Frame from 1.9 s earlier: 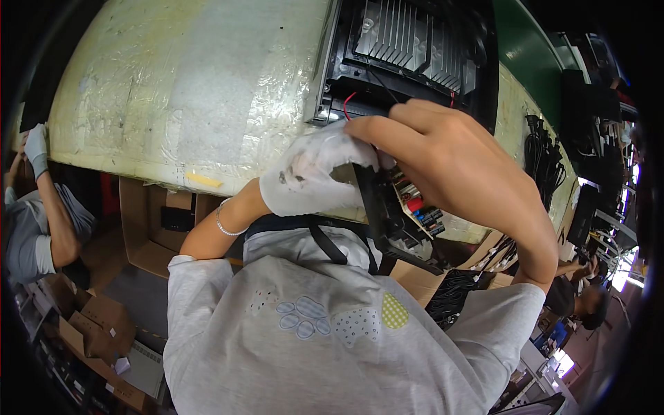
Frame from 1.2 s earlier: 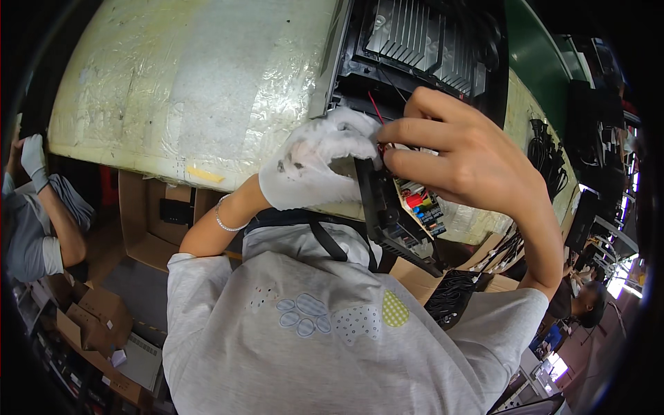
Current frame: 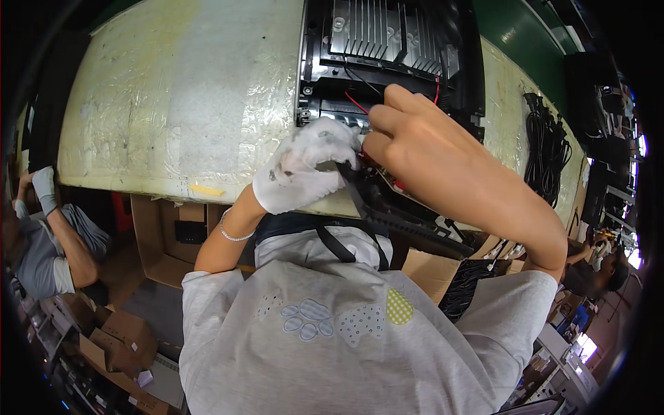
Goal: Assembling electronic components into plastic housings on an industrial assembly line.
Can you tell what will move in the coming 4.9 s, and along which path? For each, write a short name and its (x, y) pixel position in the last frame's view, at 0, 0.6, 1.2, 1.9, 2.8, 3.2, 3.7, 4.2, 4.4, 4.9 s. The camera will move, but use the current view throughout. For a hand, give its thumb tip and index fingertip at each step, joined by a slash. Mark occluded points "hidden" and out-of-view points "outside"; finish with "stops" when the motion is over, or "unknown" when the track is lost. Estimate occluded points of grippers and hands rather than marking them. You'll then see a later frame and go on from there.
black plastic housing with metal heat sink: (392, 57) (392, 57) (388, 101) outside outside stops
black ribbed cover with circuit board: (405, 213) (413, 195) hidden hidden hidden hidden hidden hidden hidden hidden
black plastic housing with metal heat sink: hidden (45, 98) (45, 98) (45, 98) (45, 98) (45, 98) (110, 78) (139, 116) (249, 139) (367, 67)
black ribbed cover with circuit board: hidden hidden hidden hidden hidden hidden (60, 87) (82, 99) (228, 137) outside
left hand: (345, 181)/(352, 166) (344, 173)/(328, 139) (379, 99)/outside outside (366, 34)/(351, 6) (293, 85)/(273, 24) (59, 60)/(51, 76) (69, 113)/(81, 116) (169, 121)/(166, 129) outside
right hand: (397, 155)/(385, 149) (479, 228)/(507, 213) (454, 108)/(464, 62) (455, 3)/(464, 17) unknown

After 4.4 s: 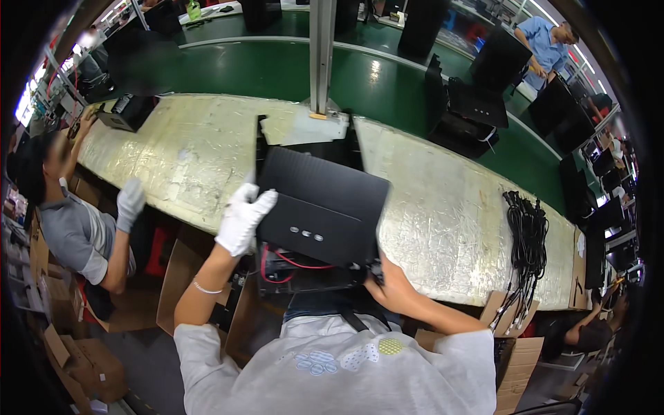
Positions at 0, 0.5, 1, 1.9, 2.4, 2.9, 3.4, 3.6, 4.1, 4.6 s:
black plastic housing with metal heat sink: (314, 223) (390, 188) (398, 170) stops
black ribbed cover with circuit board: (322, 205) (411, 141) (375, 279) (380, 269) stops
coiled black power cord: hidden hidden hidden (443, 184) (402, 149) (416, 160) (426, 192) (431, 198) (426, 176) (421, 156)
left hand: (274, 191)/(263, 197) (376, 112)/(359, 118) (321, 283)/(330, 268) (453, 237)/(465, 216) (386, 91)/(401, 102) (422, 98)/(403, 110) (451, 152)/(437, 126) (460, 156)/(437, 145) (428, 162)/(412, 138) (392, 239)/(398, 233)
right hand: (367, 278)/(374, 235) (446, 175)/(448, 155) (458, 275)/(465, 255) (472, 228)/(482, 209) (420, 248)/(407, 241) (413, 249)/(408, 239) (408, 250)/(407, 245) (408, 254)/(409, 249) (461, 237)/(461, 231) (448, 234)/(450, 227)

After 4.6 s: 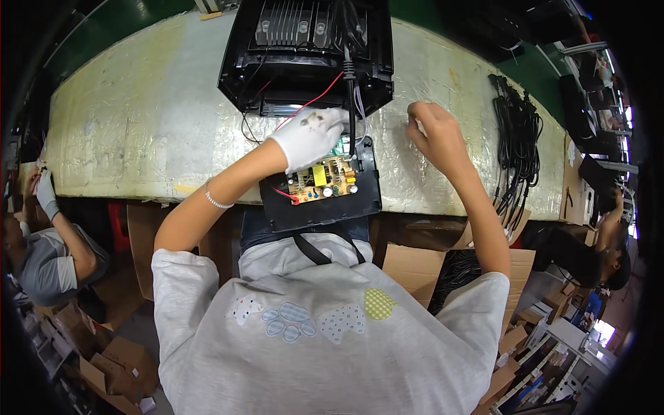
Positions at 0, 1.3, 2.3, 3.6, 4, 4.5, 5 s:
black ribbed cover with circuit board: (320, 187) (320, 187) (320, 187) (320, 187) (327, 170) (335, 183) (342, 167)
left hand: (333, 139)/(341, 129) (341, 129)/(345, 125) (343, 145)/(367, 123) (377, 126)/(351, 107) (280, 225)/(292, 207) (305, 217)/(295, 178) (306, 167)/(300, 140)
right hand: (411, 125)/(413, 116) (357, 136)/(357, 128) (369, 136)/(373, 129) (388, 125)/(387, 122) (347, 140)/(309, 125) (303, 116)/(300, 107) (319, 113)/(303, 79)

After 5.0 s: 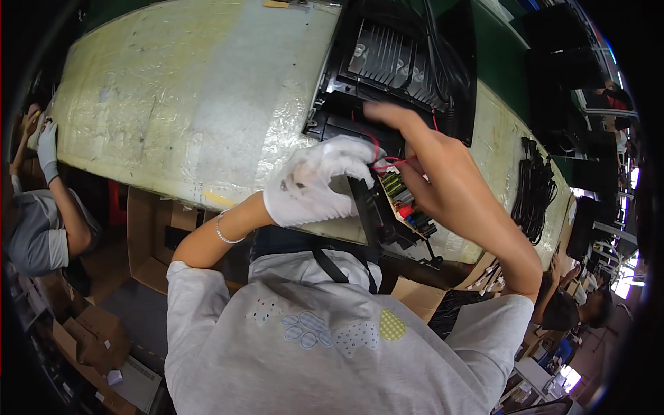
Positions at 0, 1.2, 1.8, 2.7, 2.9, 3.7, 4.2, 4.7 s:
black plastic housing with metal heat sink: (394, 78) (394, 78) (394, 78) (394, 78) (394, 78) (436, 20) (490, 29) (490, 29)
black ribbed cover with circuit board: (394, 216) (392, 212) (393, 216) (427, 214) (472, 109) outside (540, 25) (540, 25)
left hand: (361, 209)/(363, 182) (360, 195)/(361, 170) (351, 191)/(360, 164) (362, 196)/(362, 152) (400, 15)/outside outside (363, 80)/(365, 46) (356, 84)/(358, 66)
right hand: (395, 166)/(393, 130) (393, 178)/(386, 167) (389, 167)/(373, 147) (466, 233)/(490, 226) (501, 56)/(497, 51) (451, 59)/(454, 63) (479, 108)/(505, 97) (532, 187)/(529, 194)

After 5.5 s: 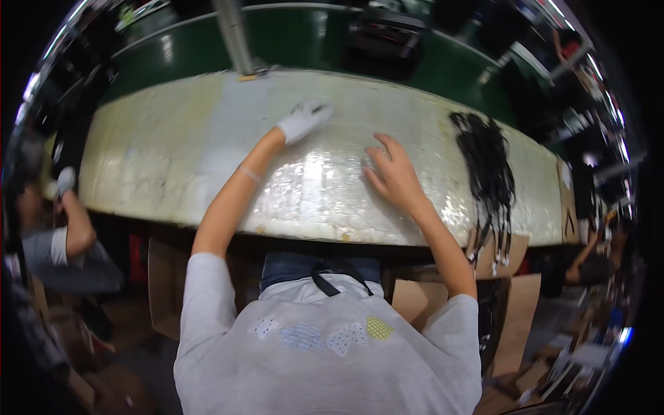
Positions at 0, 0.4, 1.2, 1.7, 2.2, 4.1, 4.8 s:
left hand: (327, 113)/(325, 106) (23, 154)/(36, 124) (329, 124)/(326, 111) (326, 123)/(325, 113) (328, 122)/(327, 111) (320, 117)/(322, 107) (316, 118)/(314, 111)
right hand: (371, 166)/(372, 148) (330, 178)/(328, 162) (331, 181)/(329, 164) (339, 178)/(335, 163) (340, 179)/(337, 165) (293, 118)/(297, 107) (327, 118)/(340, 113)

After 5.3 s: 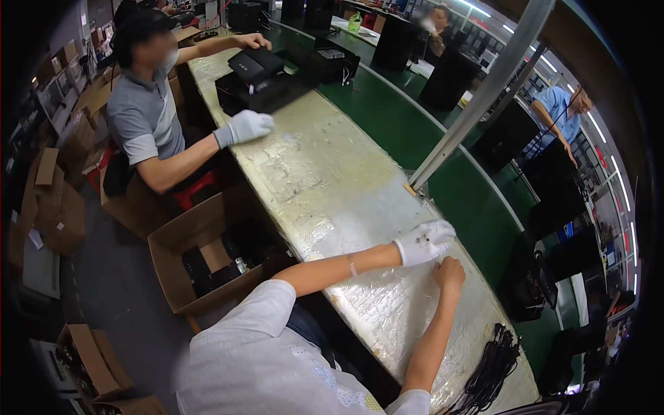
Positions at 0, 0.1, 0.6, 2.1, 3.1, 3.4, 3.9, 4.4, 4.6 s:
black plastic housing with metal heat sink: (259, 91) (259, 91) (296, 130) (452, 304) stops
black ribbed cover with circuit board: (255, 63) (255, 63) (255, 63) (383, 339) (375, 331) stops
coiled black power cord: hidden hidden hidden hidden (498, 296) (456, 293) (484, 301) (486, 288) (507, 285)
left hand: (442, 249)/(447, 238) (431, 245)/(437, 231) (256, 111)/(240, 94) (332, 314)/(348, 313) (508, 249)/(516, 263) (503, 189)/(507, 199) (515, 201)/(521, 202) (522, 230)/(530, 234) (514, 235)/(522, 239)
right hand: (433, 263)/(441, 264) (419, 248)/(427, 242) (308, 174)/(335, 154) (450, 371)/(464, 363) (463, 348)/(453, 326) (417, 338)/(403, 326) (408, 335)/(407, 335) stops

